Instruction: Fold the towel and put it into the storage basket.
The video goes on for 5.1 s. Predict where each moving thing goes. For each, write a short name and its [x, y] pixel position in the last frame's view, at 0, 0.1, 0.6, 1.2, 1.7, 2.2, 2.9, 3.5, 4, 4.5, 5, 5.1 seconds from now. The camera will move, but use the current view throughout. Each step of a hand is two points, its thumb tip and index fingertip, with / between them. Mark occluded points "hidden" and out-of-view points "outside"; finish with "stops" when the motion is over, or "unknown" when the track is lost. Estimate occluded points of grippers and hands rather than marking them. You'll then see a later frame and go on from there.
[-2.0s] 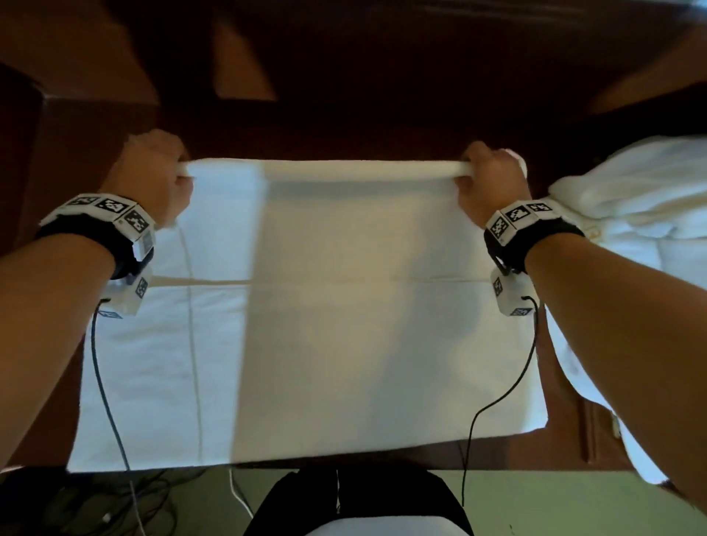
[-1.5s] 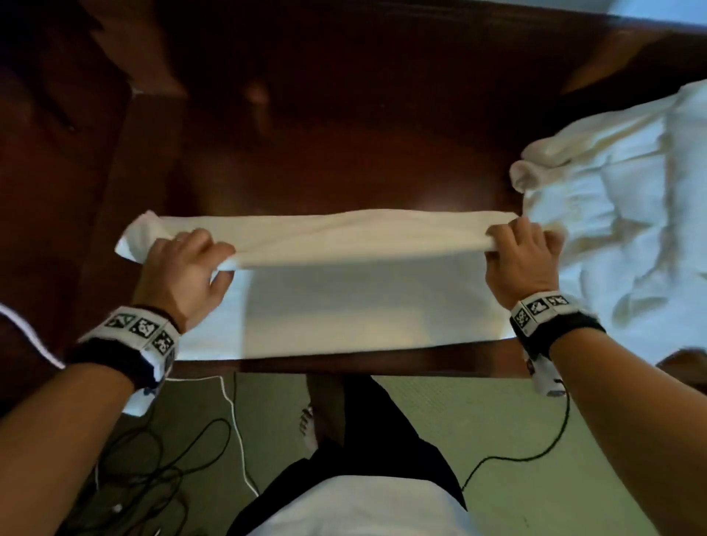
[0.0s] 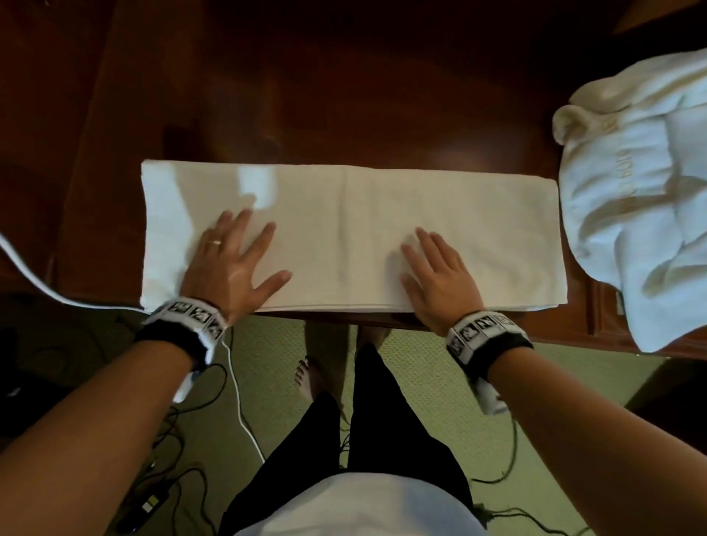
white hotel towel with gold lettering: [351, 239] [351, 239] [333, 243] [308, 237] [390, 202] [424, 155] [411, 190] [401, 203] stops
left hand: [287, 274]/[270, 230] [289, 271]/[274, 222] [327, 275]/[308, 225] [319, 258]/[295, 213] [313, 243]/[290, 227] [305, 221]/[300, 209] [312, 239]/[328, 214] [299, 266]/[309, 245] [345, 257]/[361, 205] [408, 176]/[423, 130] [351, 222]/[358, 173] [343, 211]/[329, 167]
right hand: [403, 275]/[405, 245] [370, 274]/[379, 231] [394, 262]/[404, 224] [525, 259]/[539, 251] [571, 122]/[579, 117] [515, 91]/[528, 60] [420, 289]/[426, 265] [398, 326]/[393, 305] [382, 272]/[421, 243] [421, 197]/[449, 168] [417, 262]/[454, 237] [443, 266]/[478, 260]

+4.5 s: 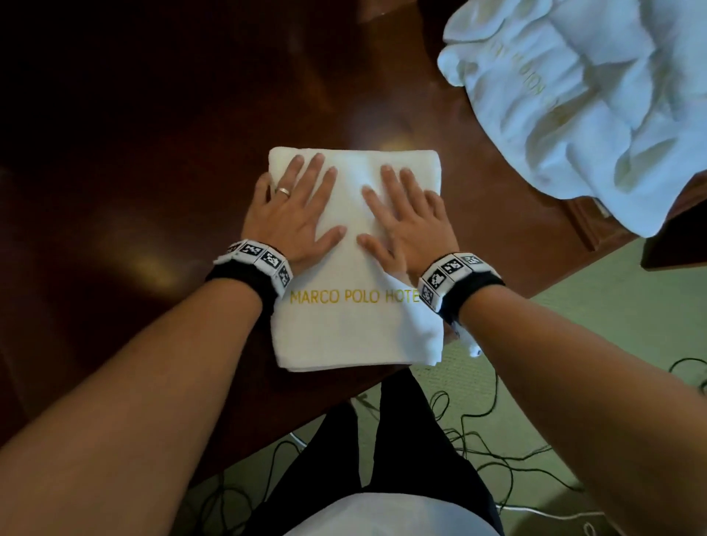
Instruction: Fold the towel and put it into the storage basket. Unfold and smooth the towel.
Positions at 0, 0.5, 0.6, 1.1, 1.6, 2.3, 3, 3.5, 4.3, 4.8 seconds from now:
white hotel towel with gold lettering: [356, 256] [356, 256] [356, 256] [357, 281] [696, 206] outside outside outside outside outside
left hand: [341, 226]/[327, 171] [317, 304]/[292, 249] [303, 302]/[262, 260] [333, 320]/[315, 307] outside/[608, 174] outside outside outside outside outside
right hand: [366, 236]/[374, 189] [400, 300]/[418, 249] [426, 289]/[453, 255] [397, 310]/[426, 301] outside outside outside outside outside outside

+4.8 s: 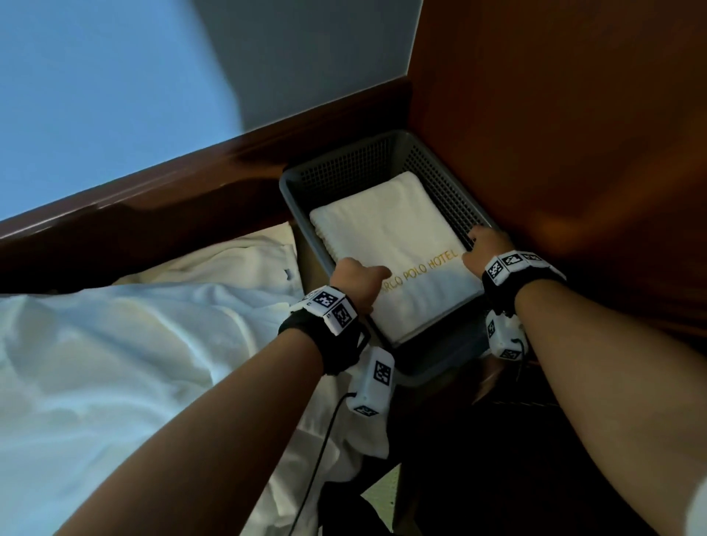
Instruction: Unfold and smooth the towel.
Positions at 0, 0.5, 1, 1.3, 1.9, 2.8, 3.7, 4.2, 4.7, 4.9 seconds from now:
white hotel towel with gold lettering: [395, 252] [323, 306] stops
left hand: [388, 274]/[377, 285] [157, 337]/[151, 353] outside outside unknown
right hand: [473, 254]/[473, 242] [305, 274]/[312, 273] outside outside outside unknown

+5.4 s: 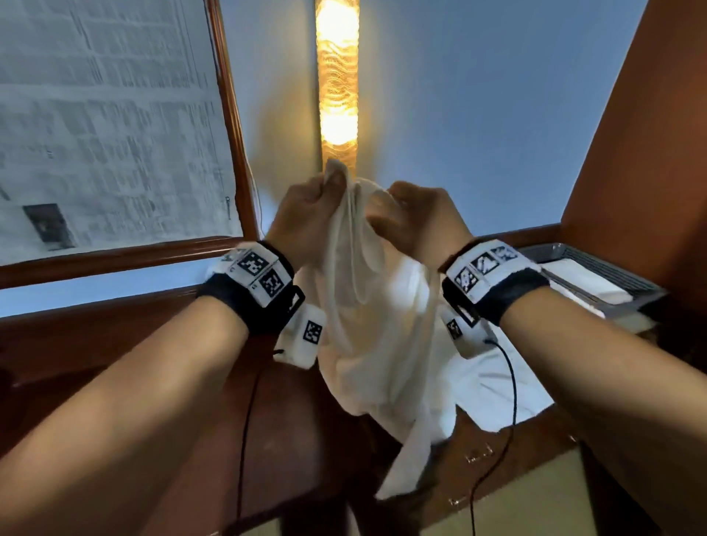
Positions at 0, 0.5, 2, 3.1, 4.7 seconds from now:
white hotel towel with gold lettering: [376, 326] [303, 391] [354, 398] [234, 374] [259, 429]
left hand: [346, 164]/[349, 207] [237, 189]/[249, 228] [287, 237]/[303, 256] [151, 136]/[164, 132] [216, 247]/[218, 269]
right hand: [367, 212]/[398, 223] [396, 310]/[386, 318] [376, 307]/[400, 315] [173, 92]/[173, 115] [246, 286]/[267, 296]

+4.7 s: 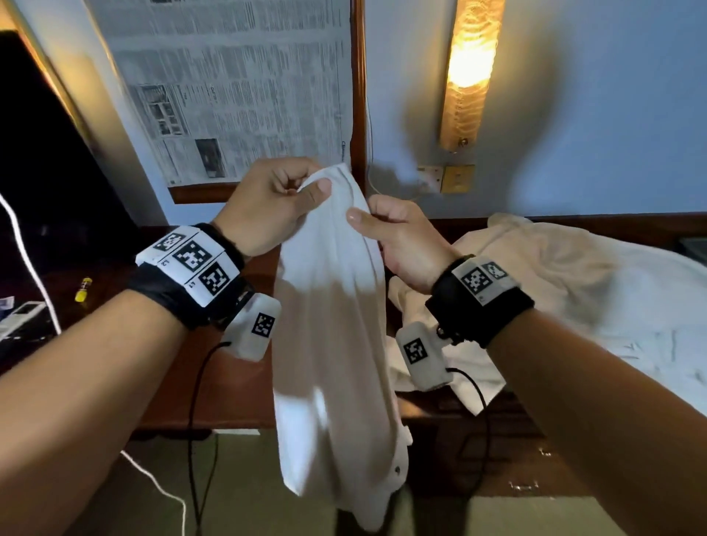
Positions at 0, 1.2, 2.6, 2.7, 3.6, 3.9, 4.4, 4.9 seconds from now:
white hotel towel with gold lettering: [337, 343] [252, 388] [300, 392] [293, 392] [317, 348] [352, 324] [378, 315] [385, 309]
left hand: [324, 180]/[323, 201] [147, 203]/[158, 222] [224, 230]/[224, 249] [253, 247]/[253, 264] [294, 278]/[300, 290] [319, 271]/[326, 285] [367, 251]/[365, 259] [326, 259]/[327, 265]
right hand: [344, 219]/[361, 232] [409, 358]/[407, 358] [478, 463]/[477, 463] [441, 418]/[439, 408] [292, 133]/[306, 151] [362, 98]/[363, 116] [396, 57]/[398, 81] [444, 72]/[450, 105]

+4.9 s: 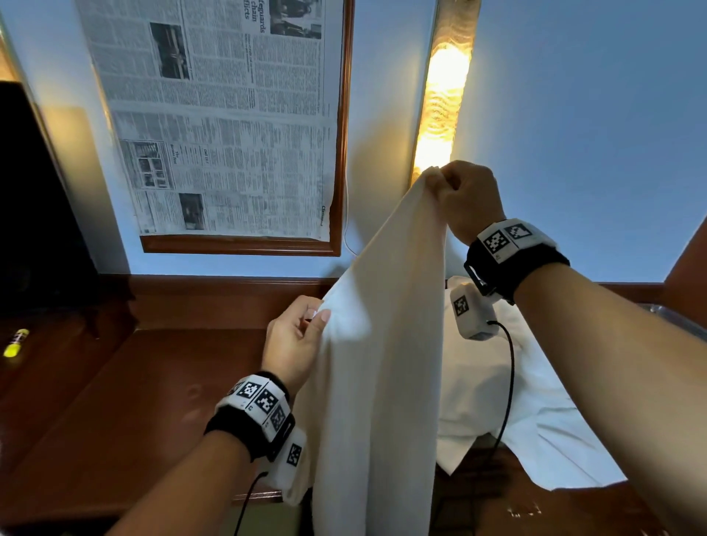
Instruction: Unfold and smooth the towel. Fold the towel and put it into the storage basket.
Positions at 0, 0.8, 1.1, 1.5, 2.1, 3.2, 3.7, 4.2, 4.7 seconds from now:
white hotel towel with gold lettering: [381, 359] [319, 436] [288, 409] [303, 386] [291, 472] [211, 501] [191, 443] [217, 374] [225, 413]
left hand: [326, 311]/[326, 317] [337, 284]/[336, 294] [252, 351]/[254, 362] [194, 425]/[187, 427] [155, 422]/[155, 433] unknown
right hand: [431, 168]/[434, 191] [338, 322]/[335, 317] [322, 249]/[319, 254] [347, 223]/[347, 229] [412, 343]/[410, 350] [419, 424]/[420, 427] [374, 361]/[372, 352] [345, 291]/[346, 290] [282, 403]/[296, 384]

